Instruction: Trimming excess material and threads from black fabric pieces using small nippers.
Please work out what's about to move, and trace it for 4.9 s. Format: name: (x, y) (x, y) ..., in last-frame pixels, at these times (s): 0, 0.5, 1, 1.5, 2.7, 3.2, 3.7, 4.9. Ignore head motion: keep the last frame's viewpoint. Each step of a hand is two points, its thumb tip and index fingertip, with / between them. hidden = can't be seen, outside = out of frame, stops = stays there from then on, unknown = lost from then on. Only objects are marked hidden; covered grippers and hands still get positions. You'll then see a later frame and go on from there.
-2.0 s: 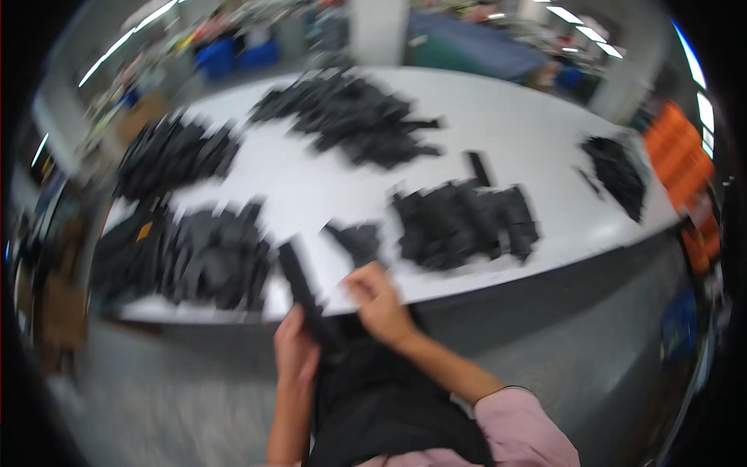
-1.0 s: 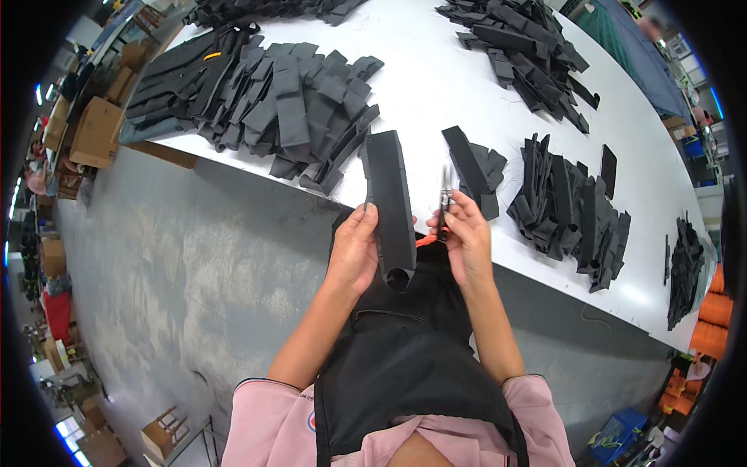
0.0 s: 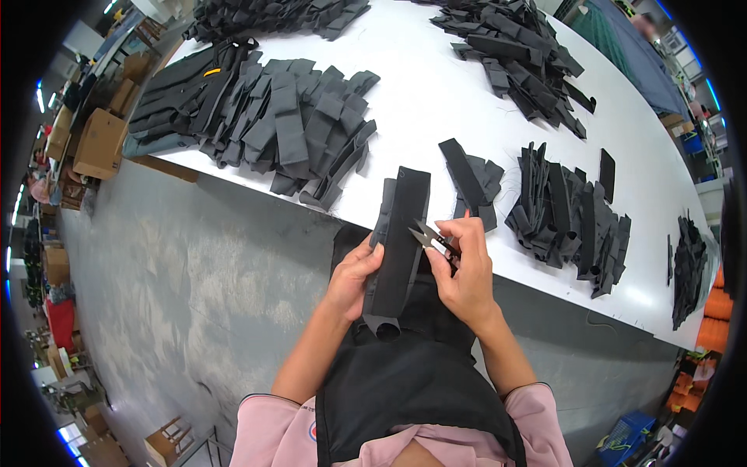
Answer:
black and grey fabric strip: (397, 248) (407, 266) (405, 269) (400, 273) (409, 287) (403, 299) (399, 313) (402, 315)
thread nippers with orange cord: (437, 242) (439, 244) (447, 246) (453, 259) (458, 241) (472, 246) (471, 263) (481, 268)
left hand: (379, 244)/(396, 227) (392, 260)/(407, 238) (387, 251)/(407, 238) (381, 251)/(405, 241) (400, 270)/(405, 234) (388, 292)/(422, 260) (384, 297)/(427, 293) (385, 299)/(426, 295)
right hand: (427, 253)/(441, 227) (435, 254)/(442, 230) (442, 253)/(448, 237) (447, 264)/(455, 250) (454, 248)/(461, 231) (467, 254)/(470, 237) (474, 270)/(472, 252) (479, 278)/(479, 259)

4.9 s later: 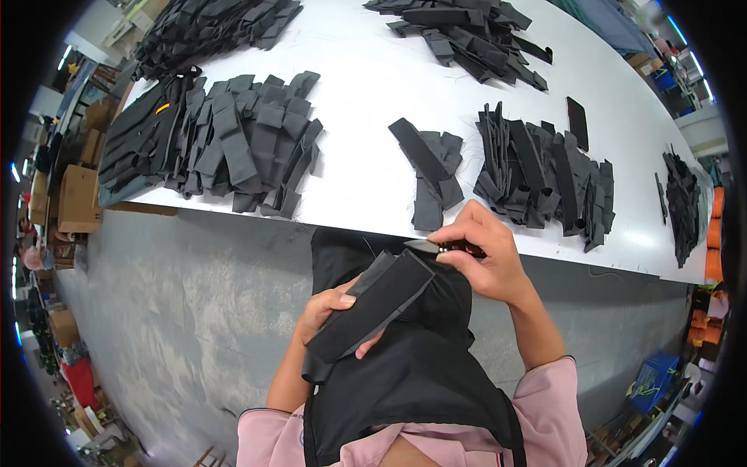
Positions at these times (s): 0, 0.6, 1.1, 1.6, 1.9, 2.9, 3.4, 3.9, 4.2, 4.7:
black and grey fabric strip: (371, 309) (356, 250) (343, 244) (338, 258) (343, 260) (374, 241) (382, 259) (387, 289) (380, 272) (380, 272)
thread nippers with orange cord: (441, 248) (437, 236) (411, 262) (367, 291) (364, 299) (402, 248) (400, 256) (406, 299) (426, 264) (416, 260)
left hand: (348, 297)/(395, 284) (332, 239)/(363, 222) (319, 229)/(341, 231) (339, 243)/(346, 261) (348, 242)/(351, 264) (379, 253)/(362, 219) (398, 285)/(365, 249) (382, 272)/(393, 269) (378, 274)/(380, 253) (382, 275)/(381, 258)
right hand: (442, 258)/(436, 239) (429, 240)/(428, 223) (406, 275)/(405, 255) (370, 298)/(365, 282) (369, 303)/(360, 287) (387, 243)/(391, 219) (382, 262)/(389, 250) (402, 298)/(390, 287) (416, 271)/(423, 251) (417, 264)/(418, 248)

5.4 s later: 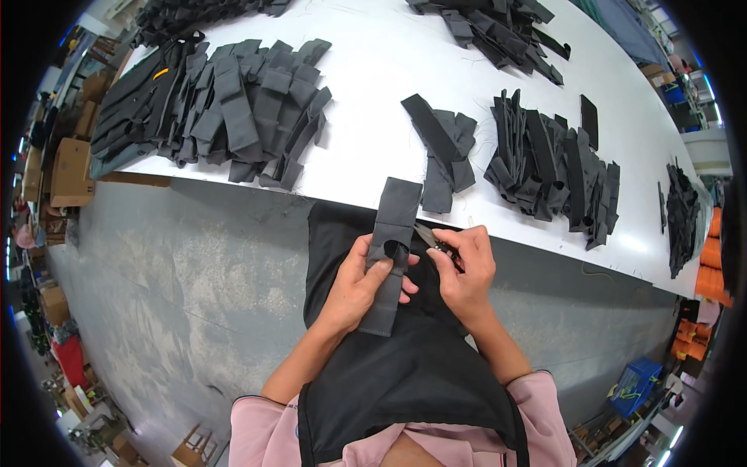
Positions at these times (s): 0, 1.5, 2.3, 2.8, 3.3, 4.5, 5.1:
black and grey fabric strip: (390, 255) (371, 236) (381, 254) (379, 250) (370, 287) (371, 244) (347, 216)
thread nippers with orange cord: (438, 244) (424, 262) (400, 260) (397, 260) (398, 276) (404, 263) (404, 291)
left hand: (391, 256)/(392, 241) (362, 229)/(375, 216) (381, 258)/(383, 228) (383, 268)/(383, 233) (384, 290)/(400, 269) (367, 246)/(371, 226) (342, 212)/(347, 197)
right hand: (433, 248)/(437, 233) (425, 268)/(426, 249) (410, 263)/(407, 249) (408, 267)/(399, 249) (407, 280)/(397, 264) (409, 268)/(404, 252) (406, 298)/(401, 282)

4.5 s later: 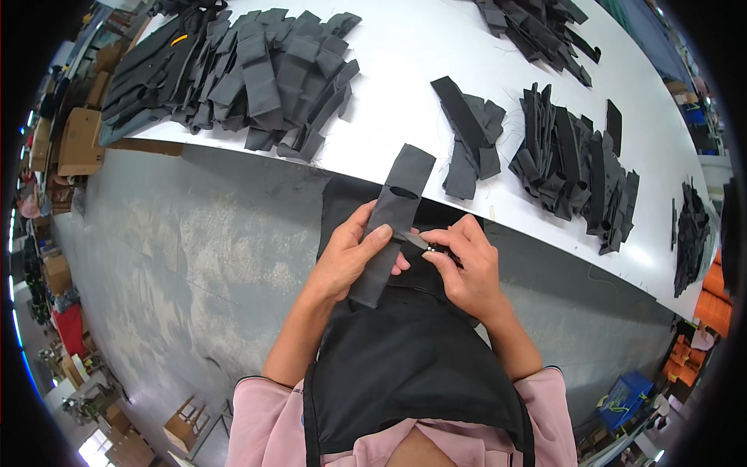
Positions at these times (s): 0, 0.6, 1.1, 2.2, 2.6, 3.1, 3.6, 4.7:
black and grey fabric strip: (393, 224) (370, 193) (366, 192) (368, 197) (395, 223) (406, 238) (410, 245) (404, 238)
thread nippers with orange cord: (427, 246) (424, 276) (396, 280) (426, 262) (440, 225) (457, 226) (454, 225) (450, 240)
left hand: (391, 226)/(395, 205) (367, 187)/(371, 173) (357, 181)/(364, 167) (360, 187)/(368, 176) (395, 226)/(384, 190) (401, 226)/(404, 197) (406, 233)/(411, 206) (404, 249)/(393, 195)
right hand: (431, 253)/(429, 236) (424, 283)/(422, 266) (396, 287)/(394, 267) (426, 274)/(426, 249) (422, 229)/(429, 201) (448, 232)/(458, 206) (453, 233)/(455, 209) (443, 250)/(449, 221)

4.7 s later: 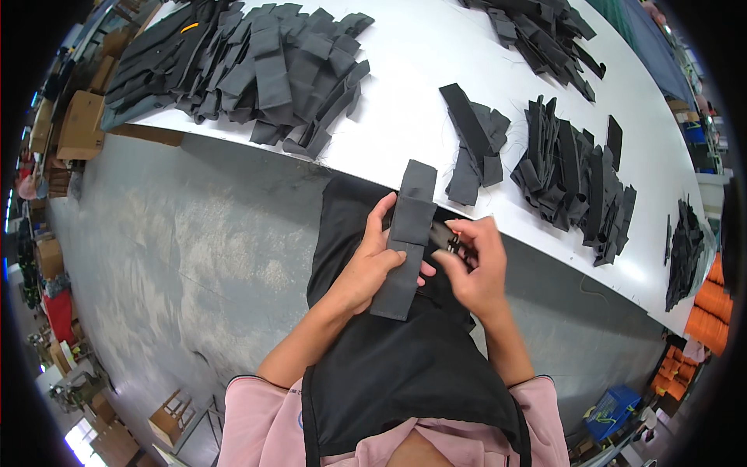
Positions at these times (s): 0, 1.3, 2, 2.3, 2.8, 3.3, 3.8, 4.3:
black and grey fabric strip: (405, 239) (397, 269) (399, 268) (404, 273) (422, 224) (406, 233) (415, 224) (419, 247)
thread nippers with orange cord: (451, 243) (446, 256) (438, 261) (434, 256) (447, 210) (460, 242) (469, 256) (408, 326)
left hand: (405, 250)/(394, 196) (408, 264)/(405, 240) (409, 284)/(408, 249) (407, 318)/(413, 251) (429, 289)/(425, 241) (417, 295)/(414, 232) (400, 268)/(417, 237) (406, 228)/(422, 230)
right hand: (443, 252)/(450, 223) (442, 264)/(448, 248) (432, 267)/(443, 252) (429, 262)/(439, 249) (430, 215)/(433, 194) (446, 247)/(457, 224) (453, 262)/(454, 232) (417, 309)/(404, 299)

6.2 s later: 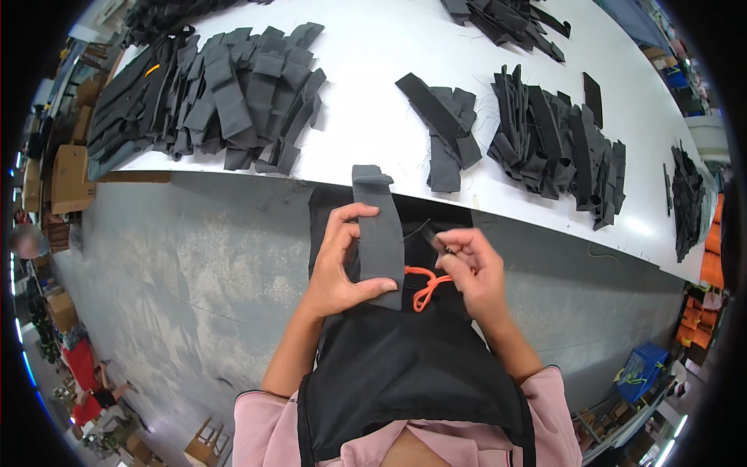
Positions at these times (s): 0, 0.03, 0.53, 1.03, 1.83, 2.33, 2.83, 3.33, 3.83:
black and grey fabric strip: (379, 238) (379, 237) (382, 232) (382, 233) (387, 239) (389, 242) (374, 236) (385, 233) (388, 226)
thread nippers with orange cord: (441, 246) (444, 255) (432, 258) (428, 257) (436, 261) (418, 259) (424, 237) (425, 254) (429, 221)
left hand: (396, 287)/(379, 238) (396, 286)/(378, 237) (399, 283)/(382, 239) (395, 284)/(381, 240) (399, 288)/(384, 246) (403, 296)/(387, 251) (385, 256)/(374, 227) (373, 252)/(383, 227) (388, 243)/(375, 247)
right hand: (443, 251)/(441, 235) (437, 261)/(439, 243) (427, 266)/(429, 250) (422, 264)/(423, 248) (430, 266)/(435, 251) (414, 265)/(423, 251) (422, 245)/(429, 232) (405, 258)/(399, 234) (407, 236)/(410, 244)

